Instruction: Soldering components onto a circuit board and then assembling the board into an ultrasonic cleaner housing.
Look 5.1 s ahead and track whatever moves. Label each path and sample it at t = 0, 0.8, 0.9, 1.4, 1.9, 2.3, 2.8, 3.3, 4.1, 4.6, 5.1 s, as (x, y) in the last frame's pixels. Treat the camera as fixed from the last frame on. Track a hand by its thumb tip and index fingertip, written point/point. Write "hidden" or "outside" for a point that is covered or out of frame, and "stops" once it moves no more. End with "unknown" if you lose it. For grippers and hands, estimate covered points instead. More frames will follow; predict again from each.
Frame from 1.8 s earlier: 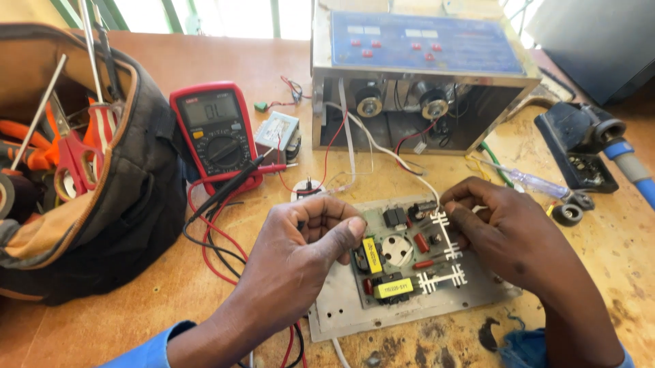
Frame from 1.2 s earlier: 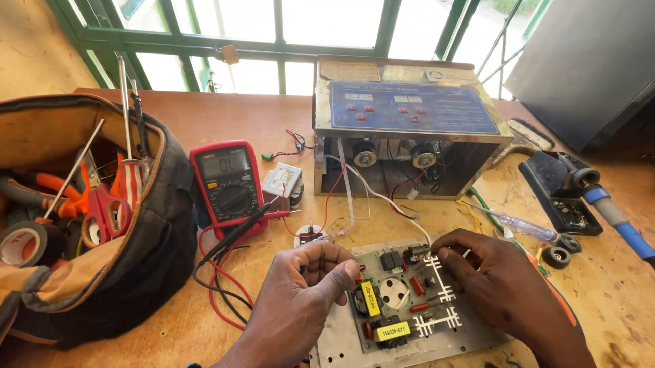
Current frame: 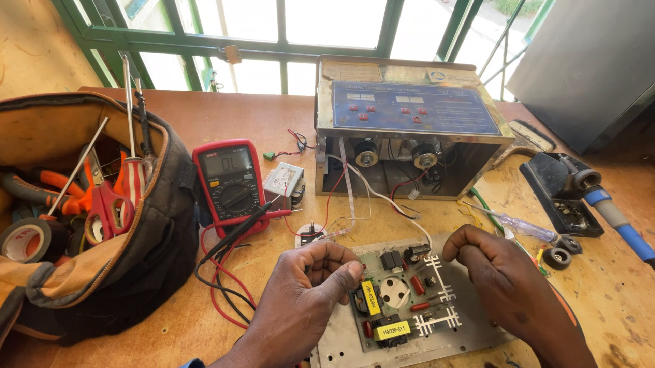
green circuit board with yellow transformers: (401, 294) (399, 295) (399, 295) (398, 295) (397, 289) (404, 263) (378, 172) (389, 212) (379, 259) (380, 250) (381, 251)
perforated metal base plate: (411, 307) (411, 307) (411, 307) (401, 312) (395, 309) (396, 291) (378, 199) (385, 244) (396, 266) (394, 260) (391, 258)
left hand: (362, 267)/(360, 277) (355, 259)/(356, 272) (352, 256)/(353, 269) (337, 262)/(337, 274) (335, 262)/(334, 274) (335, 238)/(333, 247) (325, 172)/(322, 180) (331, 209)/(334, 213) (324, 212)/(330, 220) (313, 206)/(316, 209) (313, 207)/(318, 210)
right hand: (468, 250)/(446, 267) (449, 339)/(425, 287) (446, 338)/(419, 293) outside/(418, 299) (430, 338)/(426, 302) (449, 312)/(438, 255) (405, 202)/(403, 163) (421, 252)/(410, 203) (418, 286)/(410, 268) (415, 279)/(412, 263) (420, 286)/(413, 268)

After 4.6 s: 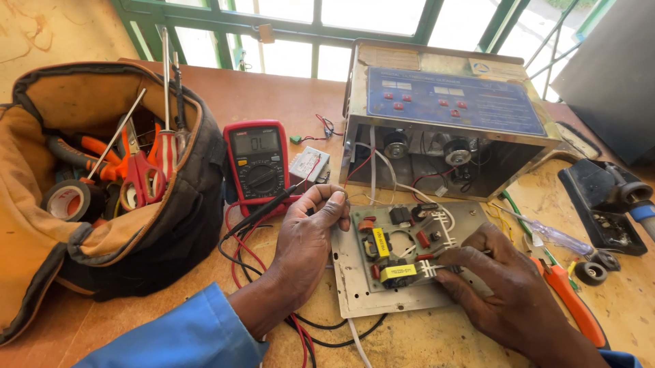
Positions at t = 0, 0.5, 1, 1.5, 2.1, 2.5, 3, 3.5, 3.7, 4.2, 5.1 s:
green circuit board with yellow transformers: (404, 245) (405, 246) (398, 252) (399, 250) (401, 252) stops
left hand: (341, 194)/(344, 197) (342, 195)/(346, 198) (345, 198)/(347, 202) (349, 200)/(352, 205) (351, 201)/(353, 206) (356, 203)/(358, 207) (362, 207)/(363, 211) stops
right hand: (440, 278)/(437, 261) (443, 286)/(437, 267) (435, 292)/(436, 276) (430, 284)/(432, 268) (431, 292)/(434, 275) (461, 295)/(457, 243) (437, 313)/(437, 242) (439, 305)/(437, 256) (444, 305)/(440, 259) (447, 299)/(445, 254) (441, 305)/(442, 259)

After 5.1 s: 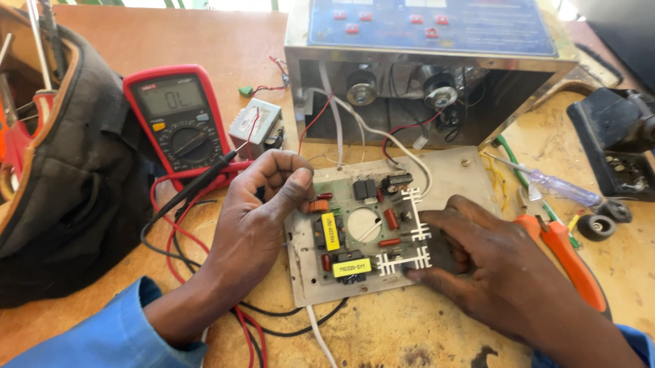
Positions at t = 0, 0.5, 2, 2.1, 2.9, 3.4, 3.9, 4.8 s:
green circuit board with yellow transformers: (368, 225) (361, 228) (367, 238) (367, 238) (359, 238) (377, 238) (590, 211) (313, 271)
left hand: (307, 173)/(310, 179) (307, 173)/(310, 176) (308, 174)/(309, 179) (308, 174)/(308, 181) (301, 171)/(304, 185) (299, 173)/(302, 184) (304, 181)/(302, 193) (287, 162)/(291, 173)
right hand: (414, 277)/(418, 224) (419, 278)/(411, 216) (427, 267)/(430, 245) (432, 263)/(437, 247) (392, 230)/(411, 224) (420, 218)/(424, 199) (588, 157)/(588, 132) (317, 232)/(317, 187)

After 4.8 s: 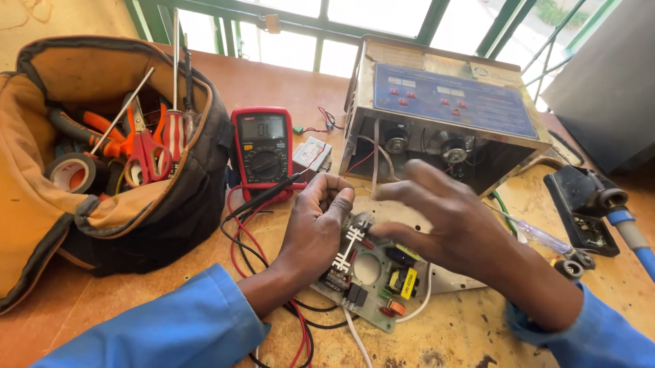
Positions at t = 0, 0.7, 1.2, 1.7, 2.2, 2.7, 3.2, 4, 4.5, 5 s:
green circuit board with yellow transformers: (370, 272) (372, 280) (409, 254) (392, 238) (391, 237) (393, 242) (401, 243) (403, 246) (399, 253) (393, 245)
white cable attached to circuit board: (427, 296) (427, 296) (427, 296) (427, 296) (427, 296) (462, 210) (471, 213) (463, 219) (459, 211) (459, 211)
left hand: (350, 190)/(352, 198) (354, 194)/(357, 201) (352, 195)/(354, 203) (348, 190)/(350, 199) (349, 190)/(352, 199) (353, 193)/(355, 200) (371, 192)/(372, 197) (380, 209)/(389, 211) (394, 203)/(390, 208) (382, 196)/(380, 200)
right hand: (377, 242)/(380, 209) (389, 268)/(399, 252) (410, 232)/(398, 216) (395, 214)/(384, 190) (410, 258)/(434, 228) (433, 288)/(453, 287) (449, 292)/(450, 285) (449, 308)/(459, 309) (446, 268)/(439, 265) (440, 258)/(426, 246)

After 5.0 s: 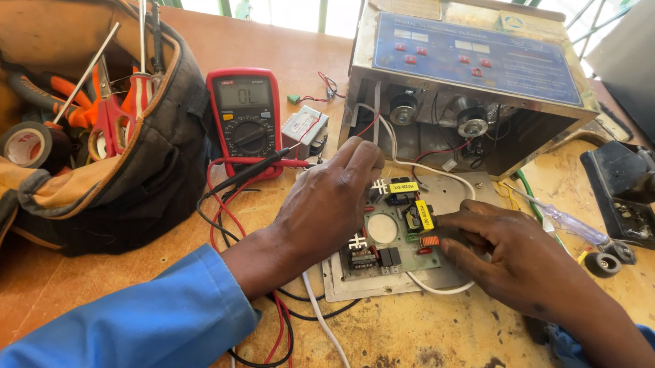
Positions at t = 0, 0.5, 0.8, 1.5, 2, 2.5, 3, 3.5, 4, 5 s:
green circuit board with yellow transformers: (388, 229) (389, 238) (390, 239) (393, 242) (433, 247) (418, 234) (410, 236) (389, 229) (386, 236) (391, 232)
left hand: (374, 172)/(372, 177) (379, 181)/(377, 183) (362, 167)/(362, 172) (319, 152)/(320, 158) (308, 144)/(310, 149) (323, 164)/(322, 167) (325, 167)/(324, 170) (333, 166)/(333, 174) (336, 170)/(337, 179) (340, 167)/(339, 176)
right hand: (443, 245)/(429, 230) (429, 277)/(440, 255) (421, 277)/(442, 264) (426, 275)/(446, 267) (466, 277)/(480, 263) (449, 269)/(462, 255) (445, 276)/(459, 261) (434, 291)/(456, 263) (426, 292)/(441, 268) (436, 286)/(446, 267)

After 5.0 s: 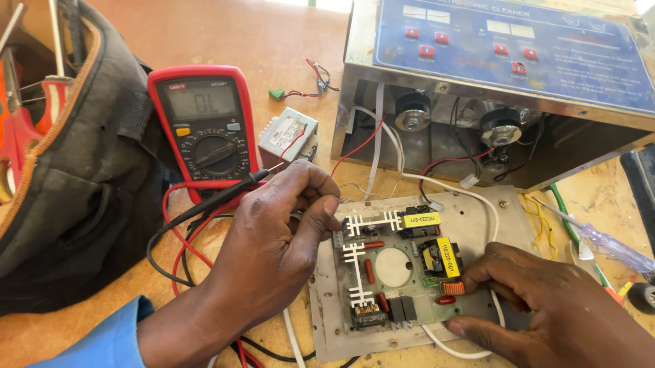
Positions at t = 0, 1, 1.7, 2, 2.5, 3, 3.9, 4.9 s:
green circuit board with yellow transformers: (398, 268) (406, 260) (399, 258) (400, 256) (398, 256) (393, 257) (360, 358) (384, 285)
left hand: (333, 199)/(332, 210) (322, 197)/(322, 207) (330, 198)/(328, 210) (327, 198)/(325, 211) (326, 204)/(327, 214) (318, 190)/(319, 200) (370, 254)/(384, 230) (324, 183)/(326, 192)
right hand: (451, 325)/(462, 299) (458, 322)/(468, 292) (453, 321)/(462, 289) (451, 319)/(463, 289) (433, 291)/(457, 274) (417, 251)/(425, 224) (367, 353)/(261, 354) (448, 332)/(449, 246)

